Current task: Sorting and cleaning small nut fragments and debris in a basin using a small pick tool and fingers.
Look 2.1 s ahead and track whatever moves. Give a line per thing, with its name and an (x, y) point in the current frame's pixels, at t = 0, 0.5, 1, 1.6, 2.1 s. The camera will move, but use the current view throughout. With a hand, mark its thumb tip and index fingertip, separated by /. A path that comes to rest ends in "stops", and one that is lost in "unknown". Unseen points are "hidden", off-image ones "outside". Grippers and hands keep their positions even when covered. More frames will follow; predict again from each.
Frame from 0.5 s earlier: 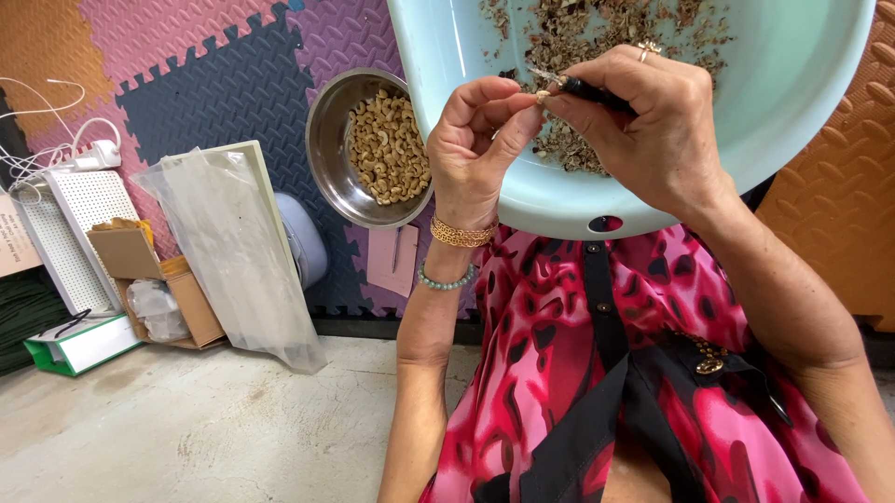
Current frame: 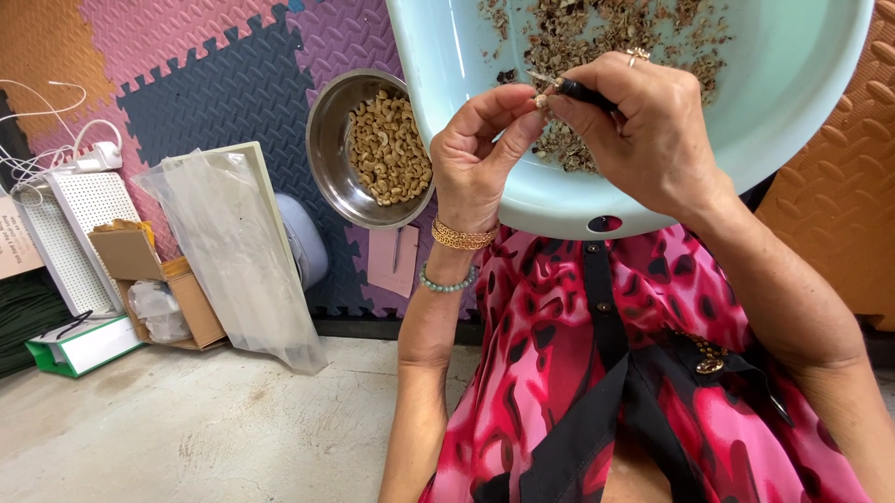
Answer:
black-handled pick tool: (625, 112) (638, 110) (639, 110) (647, 83) (633, 48)
small cashew piece: (540, 101) (521, 95) (521, 96) hidden hidden
light blue plastic basin: (626, 70) (626, 70) (626, 70) (626, 70) (628, 51)
left hand: (537, 129)/(524, 95) (514, 124)/(486, 79) (513, 124)/(482, 80) (468, 120)/(422, 88) (502, 164)/(489, 126)
right hand: (560, 103)/(566, 91) (559, 101)/(552, 82) (562, 99)/(555, 82) (590, 53)/(583, 31) (867, 3)/outside

